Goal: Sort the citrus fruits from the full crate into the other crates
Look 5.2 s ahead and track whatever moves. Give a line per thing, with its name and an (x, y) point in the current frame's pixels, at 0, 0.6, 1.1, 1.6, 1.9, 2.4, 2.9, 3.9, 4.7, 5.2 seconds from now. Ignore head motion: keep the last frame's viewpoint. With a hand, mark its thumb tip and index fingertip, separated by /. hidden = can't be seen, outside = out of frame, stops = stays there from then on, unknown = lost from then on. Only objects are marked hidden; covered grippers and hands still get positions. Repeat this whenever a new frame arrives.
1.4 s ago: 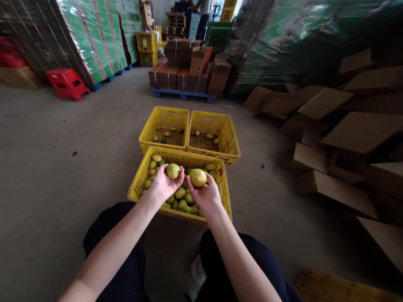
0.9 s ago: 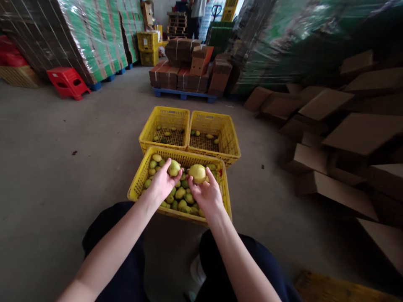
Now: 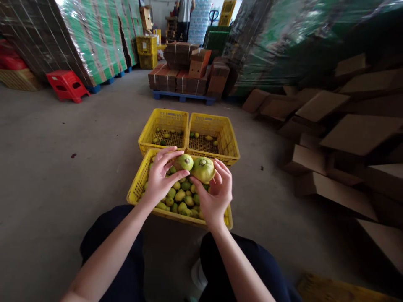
small yellow-green lemon: (184, 163) (175, 166) (179, 172) (175, 171) (169, 174) (171, 177) (174, 186) (171, 172) (174, 166) (177, 168)
large yellow lemon: (203, 169) (193, 172) (196, 178) (198, 175) (196, 177) (201, 180) (198, 187) (196, 180) stops
left hand: (189, 172)/(182, 154) (177, 160)/(177, 158) (182, 160)/(181, 164) (171, 159)/(179, 160) (166, 160)/(175, 165) (170, 161)/(176, 166) (177, 165)/(177, 176) (165, 159)/(175, 163) (171, 158)/(177, 162) (175, 155)/(180, 166)
right hand: (194, 178)/(213, 163) (199, 171)/(195, 162) (197, 169)/(195, 169) (207, 168)/(198, 167) (205, 168)/(194, 170) (205, 171)/(199, 172) (196, 170)/(192, 176) (200, 167)/(194, 173) stops

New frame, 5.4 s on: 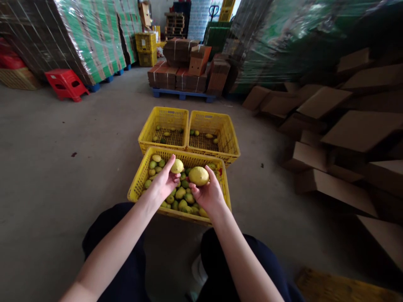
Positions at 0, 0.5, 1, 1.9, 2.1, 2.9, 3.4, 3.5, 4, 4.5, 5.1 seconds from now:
small yellow-green lemon: (177, 166) (178, 167) (186, 157) (184, 158) (183, 158) (181, 159) (181, 161) (181, 162) (174, 162) (173, 167) (170, 169)
large yellow lemon: (198, 176) (196, 176) (205, 164) (203, 162) (201, 163) (199, 167) (198, 169) (199, 170) (202, 173) (201, 176) (198, 176)
left hand: (175, 155)/(178, 164) (176, 156)/(177, 165) (190, 168)/(187, 149) (182, 162)/(182, 149) (179, 156)/(181, 149) (181, 157)/(178, 153) (185, 159)/(184, 158) (187, 162)/(183, 159) (169, 155)/(176, 156) (169, 155)/(178, 160) (164, 160)/(172, 161)
right hand: (203, 164)/(194, 171) (198, 166)/(192, 171) (196, 174)/(210, 155) (201, 171)/(211, 155) (204, 167)/(205, 156) (207, 165)/(201, 164) (203, 163)/(195, 163) (199, 165)/(195, 163) (208, 162)/(200, 166) (211, 159)/(199, 168) (203, 161)/(195, 169)

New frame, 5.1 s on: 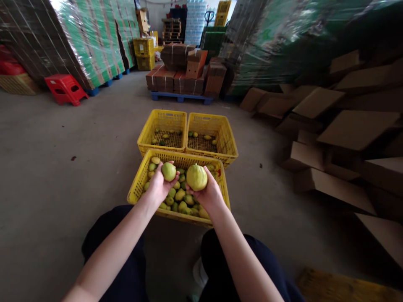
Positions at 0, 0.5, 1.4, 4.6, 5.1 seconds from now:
small yellow-green lemon: (169, 171) (167, 172) (175, 166) hidden hidden
left hand: (163, 162)/(171, 162) (160, 163)/(171, 160) (176, 161)/(171, 158) (151, 198)/(150, 192) (149, 194)/(148, 189)
right hand: (201, 162)/(193, 170) (204, 167)/(193, 170) (197, 166)/(200, 164) unknown

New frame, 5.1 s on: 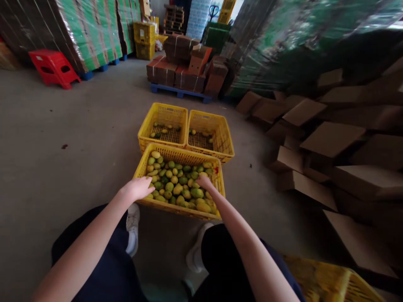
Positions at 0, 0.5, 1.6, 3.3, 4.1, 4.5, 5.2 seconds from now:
smooth yellow lemon: hidden hidden (172, 155) (188, 165) (194, 158) (189, 161) (180, 163)
bumpy green lemon: hidden hidden hidden hidden (214, 163) (210, 169) (205, 167)
left hand: (153, 186)/(150, 182) (156, 173)/(154, 172) (183, 159)/(173, 150) (190, 159)/(189, 160) (201, 170)/(192, 147) (184, 148)/(190, 161) (176, 148)/(185, 156)
right hand: (192, 176)/(194, 174) (189, 175)/(191, 171) (182, 179)/(183, 177) unknown

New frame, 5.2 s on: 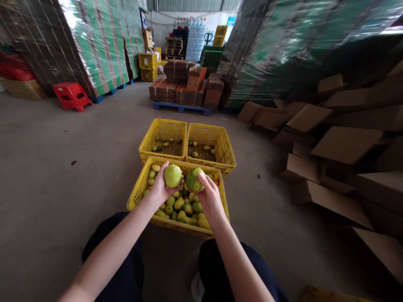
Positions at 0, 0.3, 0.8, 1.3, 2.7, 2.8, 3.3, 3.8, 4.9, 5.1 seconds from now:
smooth yellow lemon: (173, 175) (174, 180) (175, 186) (189, 180) (197, 184) (195, 184) (193, 187) (196, 184) (194, 186) (195, 188)
bumpy green lemon: (195, 180) (189, 177) (181, 171) (172, 177) (173, 173) (171, 174) (170, 175) (174, 177) (172, 179) (171, 180)
left hand: (169, 161)/(177, 169) (171, 167)/(176, 171) (170, 166)/(182, 171) (169, 162)/(179, 170) (167, 164)/(174, 164) (164, 160)/(170, 163) (166, 161)/(169, 164) (169, 164)/(176, 167) (169, 167)/(173, 168) (167, 171)/(172, 166)
right hand: (198, 173)/(195, 174) (186, 176)/(192, 169) (165, 192)/(174, 176) (183, 184)/(191, 169) (202, 175)/(199, 175) (200, 177)/(196, 176) (192, 173)/(193, 177) (201, 173)/(198, 176) (200, 173)/(195, 176) (197, 174)/(190, 178)

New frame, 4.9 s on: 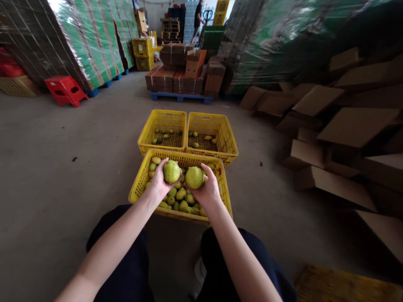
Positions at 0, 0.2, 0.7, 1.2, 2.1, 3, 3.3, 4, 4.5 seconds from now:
smooth yellow lemon: (195, 177) (196, 179) (194, 179) (194, 173) (194, 169) (196, 168) (197, 168) (203, 165) (202, 165)
bumpy green lemon: (171, 171) (171, 172) (170, 169) (172, 164) (177, 159) (178, 160) (177, 157) (183, 162) (182, 162)
left hand: (169, 159)/(173, 160) (167, 163)/(172, 158) (165, 158)/(172, 158) (166, 154)/(176, 153) (172, 153)/(183, 157) (170, 151)/(183, 161) (178, 154)/(176, 152) (184, 173)/(178, 157) (184, 174)/(183, 158)
right hand: (200, 164)/(195, 167) (197, 164)/(191, 169) (197, 168)/(191, 167) (199, 169)/(196, 163) (199, 162)/(187, 167) (201, 161)/(193, 164) (205, 159)/(200, 157) (195, 171)/(208, 157) (195, 171)/(207, 157)

